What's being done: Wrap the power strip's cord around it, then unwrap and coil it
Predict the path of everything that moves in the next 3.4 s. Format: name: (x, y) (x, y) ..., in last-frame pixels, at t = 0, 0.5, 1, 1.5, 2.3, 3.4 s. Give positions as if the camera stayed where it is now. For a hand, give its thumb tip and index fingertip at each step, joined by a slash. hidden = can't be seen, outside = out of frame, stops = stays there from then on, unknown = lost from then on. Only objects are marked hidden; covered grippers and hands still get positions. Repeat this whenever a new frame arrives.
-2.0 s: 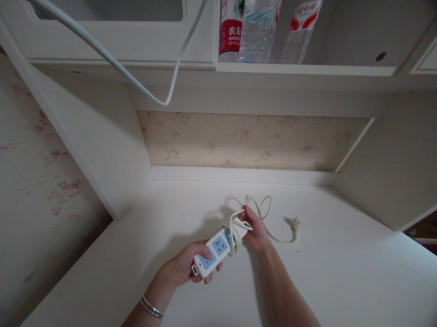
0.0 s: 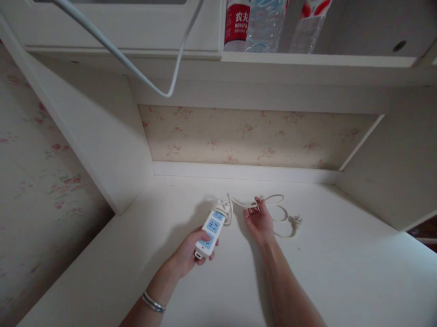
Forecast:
white power strip with blue sockets and cord: (213, 226) (214, 227) (227, 252) (222, 243) stops
left hand: (211, 238)/(216, 235) (209, 242)/(218, 238) (215, 269)/(231, 252) (215, 255)/(223, 248) (211, 253)/(222, 243) (210, 254)/(220, 245)
right hand: (261, 200)/(257, 199) (229, 209)/(223, 216) (233, 212)/(229, 217) (250, 203)/(247, 204) unknown

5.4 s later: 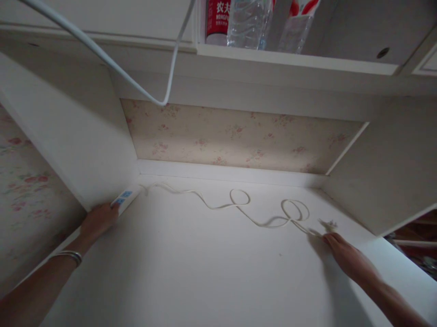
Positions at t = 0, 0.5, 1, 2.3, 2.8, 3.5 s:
white power strip with blue sockets and cord: (123, 200) (119, 203) (117, 204) (112, 206) (109, 206) (106, 206)

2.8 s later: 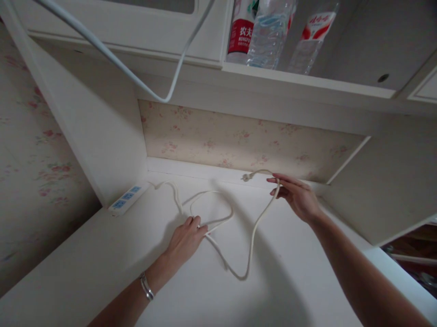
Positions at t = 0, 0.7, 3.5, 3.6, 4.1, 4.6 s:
left hand: (203, 233)/(205, 232) (192, 227)/(198, 220) (162, 197)/(160, 197) (168, 193)/(165, 194) (204, 198)/(207, 214) (194, 216)/(198, 225)
right hand: (280, 182)/(273, 177) (223, 198)/(220, 189) unknown

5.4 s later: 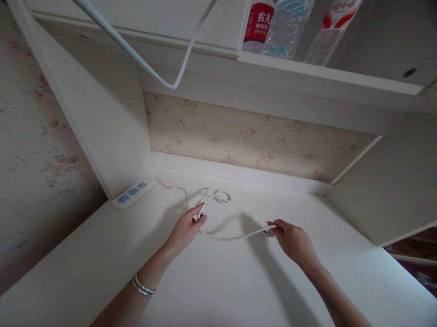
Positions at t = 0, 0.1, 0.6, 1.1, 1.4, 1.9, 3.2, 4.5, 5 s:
left hand: (207, 216)/(209, 204) (208, 217)/(211, 206) (206, 212)/(210, 202) (194, 206)/(184, 206) (199, 213)/(190, 210) (193, 213)/(189, 210) (190, 206)/(190, 210) (176, 205)/(178, 207) (172, 197)/(174, 200)
right hand: (271, 225)/(271, 229) (265, 223)/(263, 228) (223, 232)/(207, 228) (228, 227)/(220, 231) (219, 211)/(211, 208) (203, 206)/(192, 207) (230, 202)/(226, 201) (255, 180)/(259, 167) (340, 198)/(350, 197)

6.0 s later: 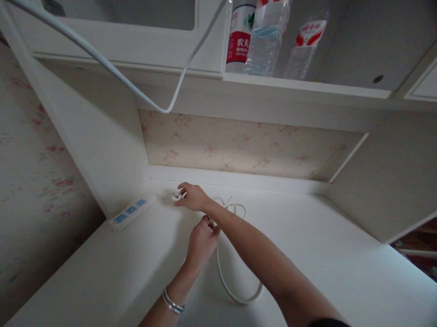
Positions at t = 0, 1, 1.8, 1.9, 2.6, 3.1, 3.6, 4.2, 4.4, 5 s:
left hand: (218, 225)/(216, 222) (201, 218)/(207, 225) (198, 213)/(198, 224) (195, 212)/(192, 224) (166, 196)/(167, 205) (195, 186)/(199, 186) (230, 232)/(233, 229) (214, 208)/(221, 230) (219, 208)/(225, 236) (198, 213)/(196, 221)
right hand: (174, 205)/(177, 190) (204, 226)/(196, 207) (225, 208)/(233, 217) (235, 204)/(240, 212) (305, 209)/(298, 210) (270, 221)/(285, 233) (230, 194)/(228, 207) (228, 221)/(220, 218) (220, 218)/(215, 199) (260, 215)/(264, 225)

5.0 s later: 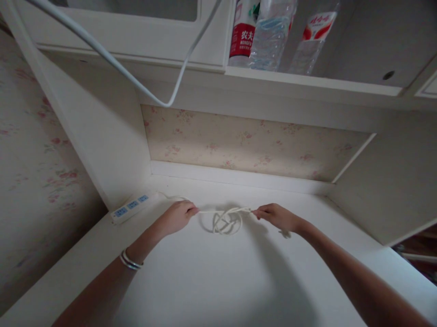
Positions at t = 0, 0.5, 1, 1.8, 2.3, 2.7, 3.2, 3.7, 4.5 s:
white power strip with blue sockets and cord: (132, 206) (132, 206) (131, 207) (133, 210) (132, 210) (130, 209) (141, 219) (143, 223) (144, 221)
left hand: (197, 208)/(195, 216) (185, 213)/(179, 218) (186, 192)/(186, 197) (228, 208)/(228, 205) (207, 215)/(205, 219) (192, 202)/(194, 205) (201, 204)/(203, 213) (198, 209)/(200, 225) (195, 216)/(196, 213)
right hand: (258, 212)/(263, 222) (303, 219)/(298, 223) (277, 243)/(260, 236) (225, 189)/(221, 200) (237, 185)/(237, 194) (240, 187)/(243, 194) (226, 187)/(226, 196) (196, 217)/(195, 219) (226, 224)/(223, 199)

